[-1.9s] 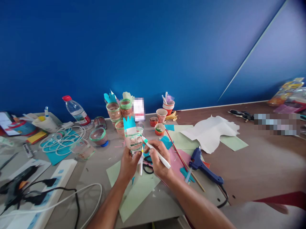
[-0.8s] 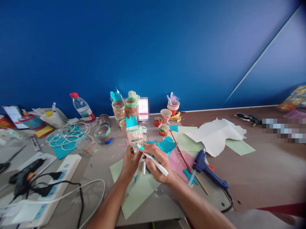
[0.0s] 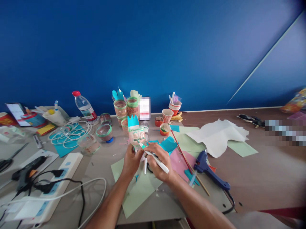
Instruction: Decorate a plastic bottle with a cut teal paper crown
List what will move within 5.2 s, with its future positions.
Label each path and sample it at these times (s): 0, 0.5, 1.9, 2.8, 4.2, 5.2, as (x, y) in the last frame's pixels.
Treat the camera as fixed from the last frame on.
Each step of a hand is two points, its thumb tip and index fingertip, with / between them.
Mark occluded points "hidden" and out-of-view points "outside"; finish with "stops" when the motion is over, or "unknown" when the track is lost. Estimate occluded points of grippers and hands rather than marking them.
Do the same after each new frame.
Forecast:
cut plastic bottle with teal paper crown: (137, 136) (136, 136) (130, 135) (133, 136) (148, 123) (144, 126)
white marker with green band: (155, 158) (158, 158) (153, 149) (149, 150) (163, 141) (160, 142)
left hand: (143, 147)/(140, 143) (143, 146)/(140, 143) (138, 146)/(136, 141) (141, 146)/(138, 142) (128, 149)/(131, 145) (126, 146)/(127, 144)
right hand: (150, 156)/(143, 151) (152, 153)/(146, 150) (146, 152)/(145, 142) (142, 156)/(143, 142) (153, 145)/(158, 133) (151, 147)/(155, 134)

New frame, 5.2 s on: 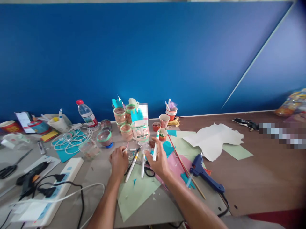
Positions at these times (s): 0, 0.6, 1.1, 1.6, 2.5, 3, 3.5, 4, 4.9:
cut plastic bottle with teal paper crown: (141, 131) (136, 136) (134, 136) (126, 134) (132, 137) (136, 137) (137, 138) (129, 135) (126, 134)
white marker cap: hidden (140, 156) (139, 153) (133, 152) (136, 155) (140, 154) (141, 154) (141, 152) (153, 135)
left hand: (125, 151)/(126, 149) (139, 157)/(142, 155) (139, 154)/(141, 153) (134, 150)/(135, 148) (137, 153)/(140, 150) (139, 155)/(142, 152) (138, 156)/(142, 153) (138, 154)/(139, 148) (132, 151)/(135, 149)
right hand: (147, 151)/(151, 139) (143, 155)/(146, 142) (145, 154)/(147, 140) (164, 143)/(155, 146) (157, 143)/(153, 151) (152, 144)/(151, 153) (149, 145)/(148, 152) (156, 141)/(154, 150) (147, 151)/(145, 147)

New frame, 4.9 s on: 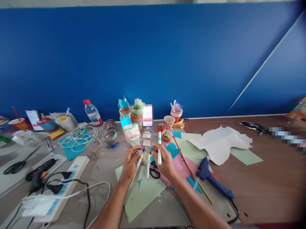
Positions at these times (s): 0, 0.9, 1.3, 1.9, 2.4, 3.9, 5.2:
cut plastic bottle with teal paper crown: (132, 134) (136, 136) (139, 133) (136, 136) (135, 138) (137, 133) (121, 105)
white marker with green band: (160, 148) (151, 149) (152, 147) (160, 135) (153, 129) (145, 119) (128, 94)
white marker cap: (160, 135) (154, 137) (155, 135) (161, 123) (151, 110) (144, 103) (129, 82)
left hand: (138, 152)/(141, 149) (138, 156)/(136, 157) (135, 153)/(134, 147) (140, 151)/(137, 144) (141, 152)/(140, 145) (137, 150)/(134, 141) (134, 148)/(135, 144)
right hand: (153, 151)/(151, 147) (143, 157)/(143, 145) (142, 155)/(145, 144) (149, 142)/(152, 132) (146, 138)/(140, 131) (143, 128)/(136, 127) (129, 104)/(124, 101)

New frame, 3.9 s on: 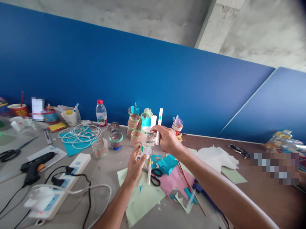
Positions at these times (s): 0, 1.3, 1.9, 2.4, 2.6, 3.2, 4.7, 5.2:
cut plastic bottle with teal paper crown: (148, 137) (136, 111) stops
white marker with green band: (159, 126) (143, 102) (151, 104) (152, 133) (144, 138) (141, 136) (159, 146) (147, 110)
white marker cap: (161, 113) (147, 92) (154, 94) (156, 122) (152, 123) (144, 126) (164, 129) (152, 98)
cut plastic bottle with green rim: (136, 138) (136, 138) (136, 138) (136, 138) (136, 138) (136, 138) (146, 148) (141, 146)
left hand: (145, 153)/(140, 145) (143, 152)/(141, 148) (143, 151)/(141, 148) (135, 150)/(137, 152) (131, 149)/(134, 150) (132, 149)/(131, 149) (147, 157)/(137, 146) (143, 154)/(134, 144)
right hand: (156, 134)/(150, 131) (142, 111)/(138, 108) (147, 111)/(143, 107) (151, 138)/(145, 132) (144, 142)/(138, 135) (140, 143)/(135, 137) (154, 153)/(146, 147) (144, 118)/(139, 113)

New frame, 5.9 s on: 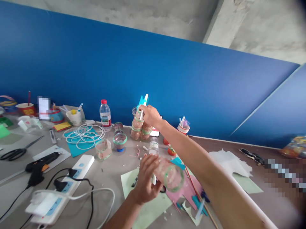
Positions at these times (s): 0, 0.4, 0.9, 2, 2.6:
white marker with green band: (144, 107) (146, 106) (172, 121) (201, 144) (198, 145)
white marker cap: (146, 97) (148, 95) (172, 112) (187, 130) hidden
cut plastic bottle with green rim: (169, 175) (155, 158) (153, 154) (169, 166) (143, 147)
left hand: (161, 179)/(159, 163) (155, 167)/(147, 152) (153, 164)/(144, 151) (162, 173)/(159, 158) (146, 153)/(140, 145)
right hand: (144, 113)/(140, 112) (146, 113)/(140, 111) (165, 122)/(163, 121) (195, 147)/(186, 140) (191, 143)/(192, 134)

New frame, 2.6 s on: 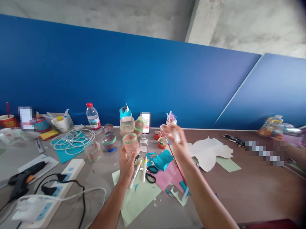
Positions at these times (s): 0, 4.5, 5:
cut plastic bottle with teal paper crown: (127, 125) hidden (123, 151)
white marker with green band: (176, 135) (158, 169) (158, 169)
right hand: (170, 134)/(171, 127) (145, 119)/(144, 119) (143, 117)/(142, 116)

